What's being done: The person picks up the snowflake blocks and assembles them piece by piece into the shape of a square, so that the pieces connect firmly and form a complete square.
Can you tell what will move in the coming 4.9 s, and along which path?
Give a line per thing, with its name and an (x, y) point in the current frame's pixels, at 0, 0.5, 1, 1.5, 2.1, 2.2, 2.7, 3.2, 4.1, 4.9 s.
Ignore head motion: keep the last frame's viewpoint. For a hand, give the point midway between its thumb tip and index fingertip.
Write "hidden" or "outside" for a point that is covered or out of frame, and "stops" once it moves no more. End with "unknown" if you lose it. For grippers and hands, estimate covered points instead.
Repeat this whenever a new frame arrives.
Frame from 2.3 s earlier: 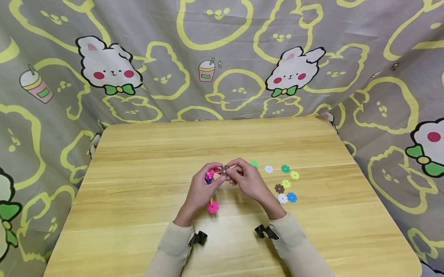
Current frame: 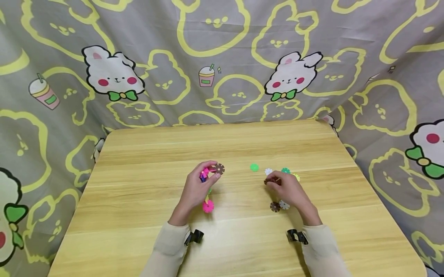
brown snowflake block: (268, 181) (240, 172) (233, 171) (230, 172) (230, 173) (232, 174) (232, 175) (232, 175) (229, 171) (227, 171)
right hand: (267, 184) (241, 173) (233, 173) (232, 174) (232, 175) (233, 175) (232, 177) (231, 177) (272, 175) (287, 188)

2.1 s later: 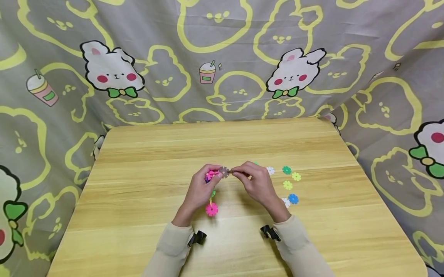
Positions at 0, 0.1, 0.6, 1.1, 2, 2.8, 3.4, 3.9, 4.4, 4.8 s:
yellow snowflake block: (288, 185) (288, 185) (288, 185) (288, 185) hidden (287, 184) (287, 185) (272, 171) (241, 170) (237, 171)
right hand: (233, 173) (234, 174) (232, 175) (232, 175) (273, 174) (288, 187) (286, 188) (272, 172) (241, 168) (237, 168)

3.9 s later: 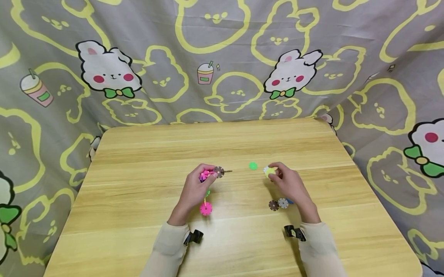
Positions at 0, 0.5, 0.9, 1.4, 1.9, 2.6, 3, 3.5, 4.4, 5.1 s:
multicolored snowflake block chain: (203, 181) (203, 181) (204, 182) (206, 182) (206, 182) (218, 188) (217, 196) (210, 194) hidden (210, 193)
brown snowflake block: (219, 172) (218, 172) (219, 172) (221, 173) (220, 172) (226, 174) (221, 183) (212, 178) hidden (211, 178)
brown snowflake block: (228, 171) (227, 171) (227, 171) (229, 172) (228, 171) (232, 168) (223, 169) (213, 171) hidden (211, 170)
yellow snowflake block: (271, 172) (240, 170) (236, 171) (236, 171) (234, 170) (236, 163) (227, 168) (215, 162) hidden (212, 161)
white snowflake block: (283, 203) (283, 203) (283, 203) (283, 203) (283, 203) (283, 203) (283, 203) (283, 203) (282, 201) (270, 187)
right hand: (270, 172) (240, 168) (236, 169) (236, 169) (233, 169) (239, 161) (227, 165) (261, 184) (280, 205) (270, 190)

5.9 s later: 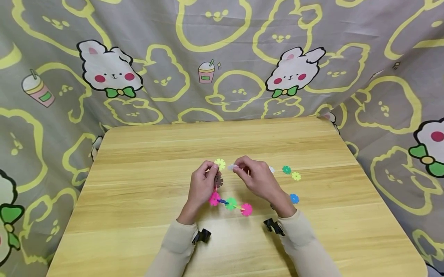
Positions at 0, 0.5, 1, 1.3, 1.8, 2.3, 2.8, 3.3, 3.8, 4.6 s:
brown snowflake block: (219, 182) (220, 183) (221, 185) (218, 184) (218, 184) (218, 182) (218, 184) (211, 180) stops
brown snowflake block: (219, 174) (221, 175) (221, 177) (221, 176) (220, 176) (220, 176) (220, 175) (211, 172) stops
yellow snowflake block: (220, 165) (222, 165) (223, 168) (222, 168) (222, 167) (218, 165) (220, 167) (211, 163) stops
white snowflake block: (234, 167) (232, 167) (231, 169) (229, 170) (228, 169) (225, 166) (226, 169) (218, 164) (218, 163) (215, 162)
left hand: (219, 169) (220, 170) (222, 172) (221, 172) (220, 171) (222, 162) (219, 166) (210, 163) stops
right hand: (235, 169) (232, 170) (233, 172) (232, 172) (231, 171) (227, 170) (227, 172) (262, 172) (287, 188) (295, 202)

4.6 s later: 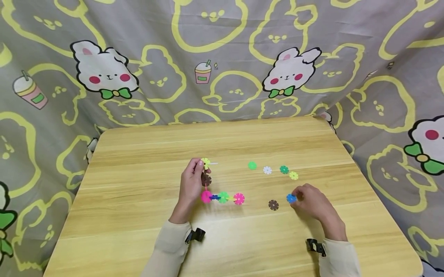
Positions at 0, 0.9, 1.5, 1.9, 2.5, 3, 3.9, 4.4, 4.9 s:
yellow snowflake block: (205, 163) (204, 164) (203, 165) (204, 167) (203, 167) (205, 168) (204, 168) (203, 172) (198, 169)
blue snowflake block: (291, 199) (276, 181) (227, 165) (222, 166) (221, 166) (220, 166) (219, 168) (217, 168) (212, 164)
left hand: (204, 163) (203, 164) (202, 166) (202, 167) (202, 167) (203, 168) (208, 166) (214, 168) (209, 165)
right hand: (293, 202) (273, 182) (226, 163) (220, 164) (219, 164) (219, 165) (220, 165) (223, 168) (262, 186)

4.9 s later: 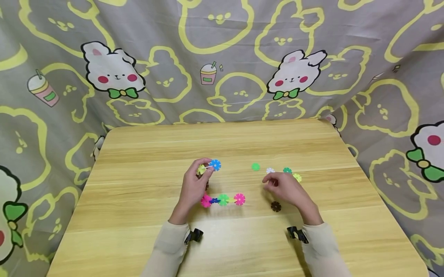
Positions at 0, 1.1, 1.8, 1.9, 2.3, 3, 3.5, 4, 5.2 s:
multicolored snowflake block chain: (207, 199) (207, 200) (208, 203) (208, 203) (209, 204) (214, 206) (212, 205) (209, 203) (208, 203)
yellow snowflake block: (202, 169) (201, 171) (204, 172) (204, 172) (205, 173) (209, 176) (208, 175) (203, 173) (203, 174)
white snowflake block: (209, 167) (208, 169) (211, 171) (211, 171) (212, 171) (216, 174) (215, 173) (210, 171) (210, 172)
blue snowflake block: (216, 165) (215, 167) (218, 168) (218, 168) (219, 170) (224, 172) (222, 172) (217, 169) (217, 170)
brown snowflake block: (275, 206) (275, 207) (234, 170) (232, 170) (229, 170) (230, 171) (229, 170) (225, 168) (226, 169)
left hand: (213, 165) (212, 167) (215, 168) (216, 168) (217, 169) (221, 173) (220, 172) (215, 170) (215, 170)
right hand: (265, 187) (277, 210) (235, 172) (233, 171) (229, 171) (231, 173) (229, 173) (249, 166) (299, 180)

